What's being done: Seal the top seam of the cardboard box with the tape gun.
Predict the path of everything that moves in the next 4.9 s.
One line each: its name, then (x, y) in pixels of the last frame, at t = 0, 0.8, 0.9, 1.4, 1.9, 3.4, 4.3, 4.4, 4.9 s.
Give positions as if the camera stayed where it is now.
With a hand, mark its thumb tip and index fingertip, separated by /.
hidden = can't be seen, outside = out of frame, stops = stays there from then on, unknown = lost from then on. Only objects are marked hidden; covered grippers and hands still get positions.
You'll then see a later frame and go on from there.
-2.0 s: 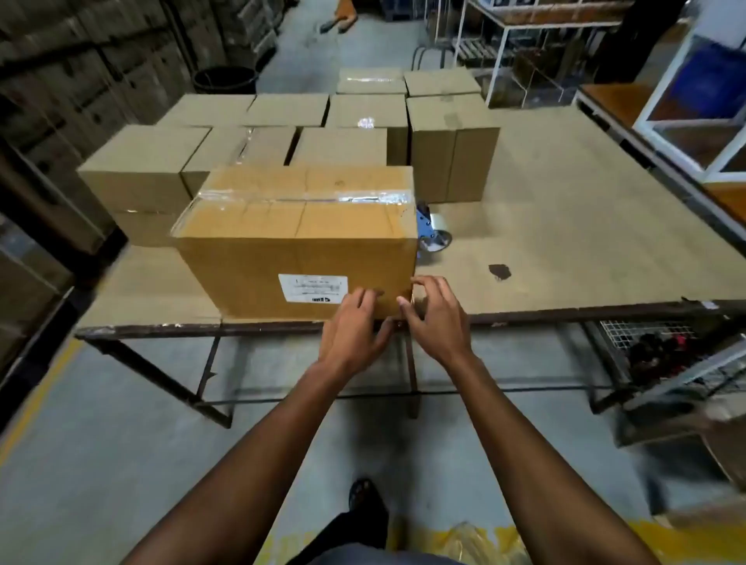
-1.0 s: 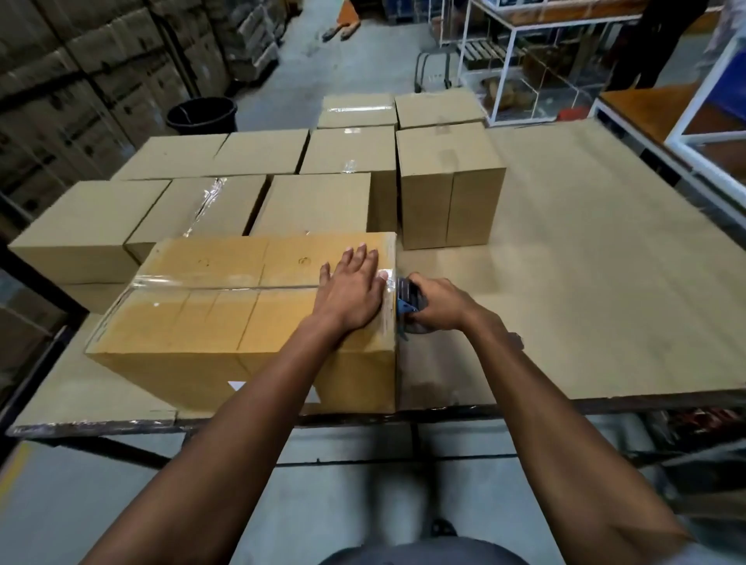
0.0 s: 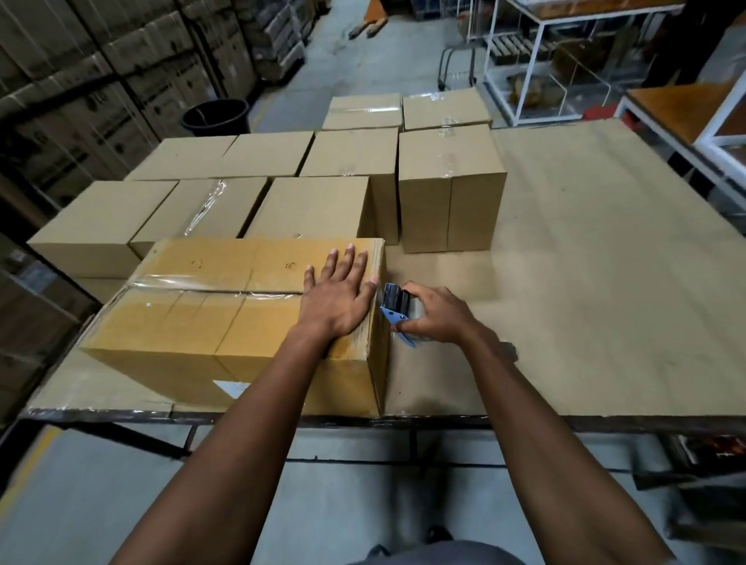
blue tape gun: (401, 312) (403, 312) (402, 313) (391, 313) (407, 314) (426, 333) (412, 342) stops
left hand: (373, 275)/(361, 248) (376, 274)/(363, 247) (375, 274)/(363, 247) (375, 274)/(364, 247) (376, 274)/(364, 248) (374, 274)/(362, 247) (374, 274)/(362, 247) (374, 274)/(362, 247) (394, 280)/(359, 247)
right hand: (392, 325)/(397, 294) (406, 326)/(414, 294) (402, 327)/(406, 287) (383, 323)/(392, 293) (397, 319)/(405, 287) (415, 341)/(420, 314) (409, 330)/(407, 315) stops

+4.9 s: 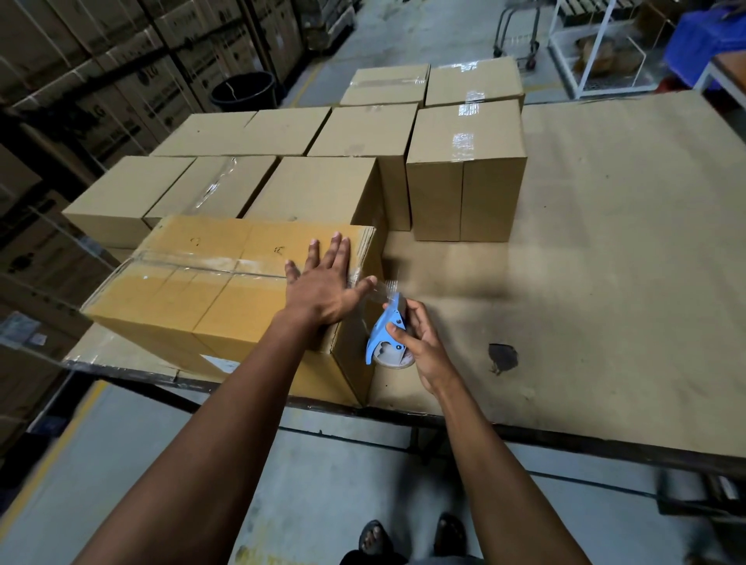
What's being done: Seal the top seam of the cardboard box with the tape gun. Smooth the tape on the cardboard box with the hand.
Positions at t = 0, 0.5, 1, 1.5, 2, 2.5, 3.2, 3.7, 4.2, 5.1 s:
blue tape gun: (390, 334) (393, 320) (447, 325) (449, 333) (458, 352) stops
left hand: (374, 273)/(344, 235) (371, 276)/(346, 235) (369, 281)/(343, 236) (369, 279)/(342, 236) (368, 280)/(342, 236) (352, 259)/(341, 235) (338, 251)/(339, 235) (341, 258)/(339, 238) (341, 257)/(341, 238) (341, 287)/(352, 263)
right hand: (387, 326)/(394, 305) (385, 320)/(398, 295) (427, 332)/(435, 304) (432, 348)/(439, 321) (446, 360)/(440, 340) (376, 269)/(372, 257) (362, 320)/(373, 301) (341, 302)/(355, 279) (338, 300)/(362, 275) (339, 288)/(362, 265)

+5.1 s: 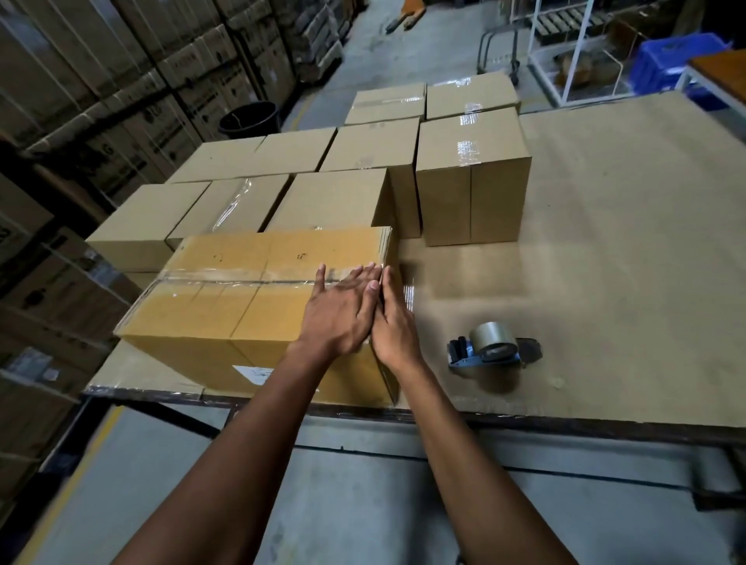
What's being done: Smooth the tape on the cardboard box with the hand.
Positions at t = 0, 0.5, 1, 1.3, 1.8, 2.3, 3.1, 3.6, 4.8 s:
right hand: (370, 286)/(388, 264) (370, 295)/(385, 274) (371, 320)/(382, 289) (378, 291)/(383, 271) (380, 279)/(377, 269) (385, 279)/(386, 269) (379, 253)/(398, 247) (379, 268)/(396, 255) (379, 259)/(387, 270)

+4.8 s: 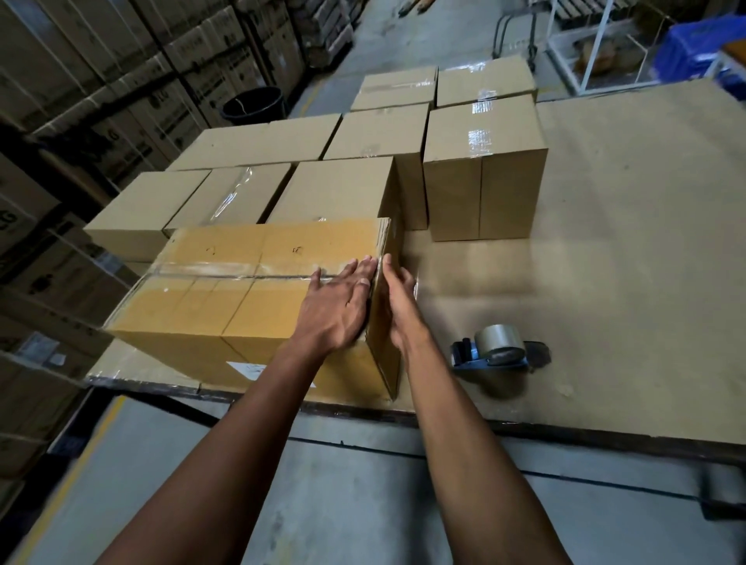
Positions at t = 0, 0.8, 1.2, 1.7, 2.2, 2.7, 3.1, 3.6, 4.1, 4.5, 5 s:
blue tape gun: (492, 350) (492, 350) (492, 350) (492, 350) (492, 350) (492, 350) (492, 350) (492, 350) (492, 350) (492, 350) (472, 358)
left hand: (364, 276)/(372, 254) (364, 278)/(371, 254) (365, 278)/(372, 254) (365, 278)/(370, 255) (365, 277)/(370, 255) (366, 279)/(371, 252) (366, 278)/(364, 257) (365, 289)/(369, 272) (351, 290)/(355, 290) (437, 330)/(445, 312) (437, 371)/(441, 363)
right hand: (380, 255)/(389, 267) (370, 272)/(395, 267) (387, 300)/(395, 272) (386, 291)/(384, 269) (377, 272)/(378, 260) (381, 269)/(367, 266) (386, 270)/(376, 262) (379, 274)/(376, 271) (376, 297)/(371, 306) (427, 352)/(428, 336) (469, 373)/(480, 333)

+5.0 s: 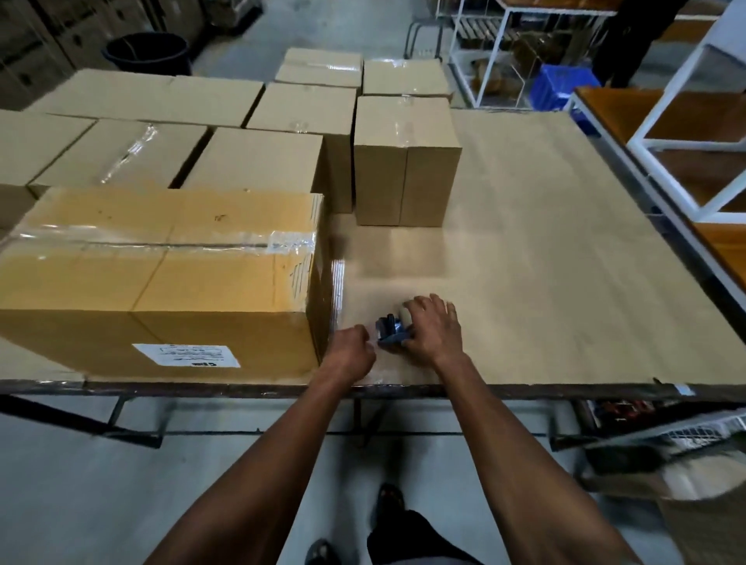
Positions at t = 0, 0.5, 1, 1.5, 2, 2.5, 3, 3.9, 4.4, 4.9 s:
blue tape gun: (399, 330) (396, 321) (397, 319) (396, 287) (402, 277) (392, 302) (396, 307) (418, 305) (420, 297) (413, 298)
left hand: (369, 342)/(371, 335) (379, 328)/(374, 307) (397, 328)/(397, 304) (381, 284)/(376, 270) (382, 263)/(379, 265) (364, 279)/(368, 283) (376, 282)/(371, 284) (396, 281)/(394, 287) (412, 264)/(400, 280) (400, 277)/(395, 277)
right hand: (397, 343)/(406, 307) (403, 329)/(400, 309) (398, 332)/(396, 307) (401, 307)/(404, 280) (403, 298)/(414, 268) (384, 322)/(407, 286) (388, 325)/(408, 300) (420, 322)/(434, 297) (423, 317)/(430, 290) (419, 314)/(425, 290)

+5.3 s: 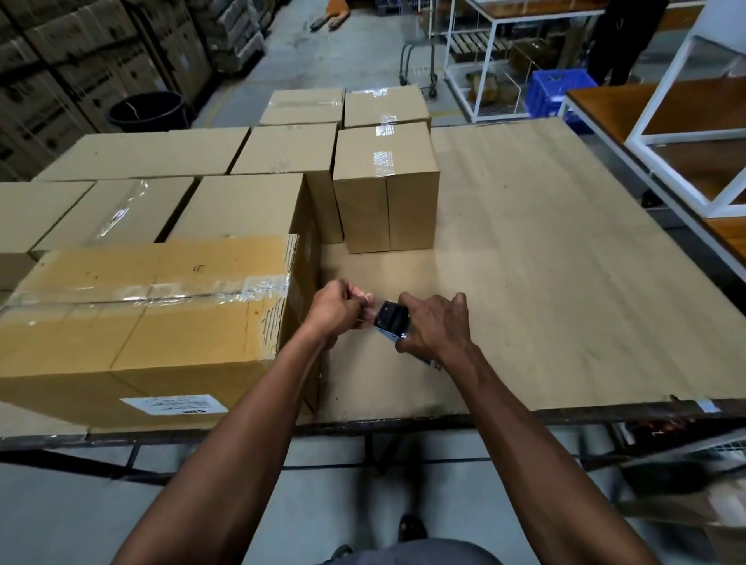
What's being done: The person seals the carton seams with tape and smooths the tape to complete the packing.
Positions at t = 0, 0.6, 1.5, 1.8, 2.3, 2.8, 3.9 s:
blue tape gun: (396, 322) (403, 306) (391, 285) (390, 282) (411, 287) (410, 306) (406, 341)
left hand: (367, 297)/(361, 296) (376, 287)/(380, 291) (397, 273)/(384, 275) (378, 260)/(372, 257) (398, 286)/(400, 261) (411, 313)/(405, 297) (389, 357)/(400, 347)
right hand: (397, 338)/(405, 310) (391, 326)/(398, 294) (384, 303)/(393, 267) (381, 300)/(392, 264) (397, 302)/(404, 272) (407, 289)/(426, 273) (411, 357)/(419, 330)

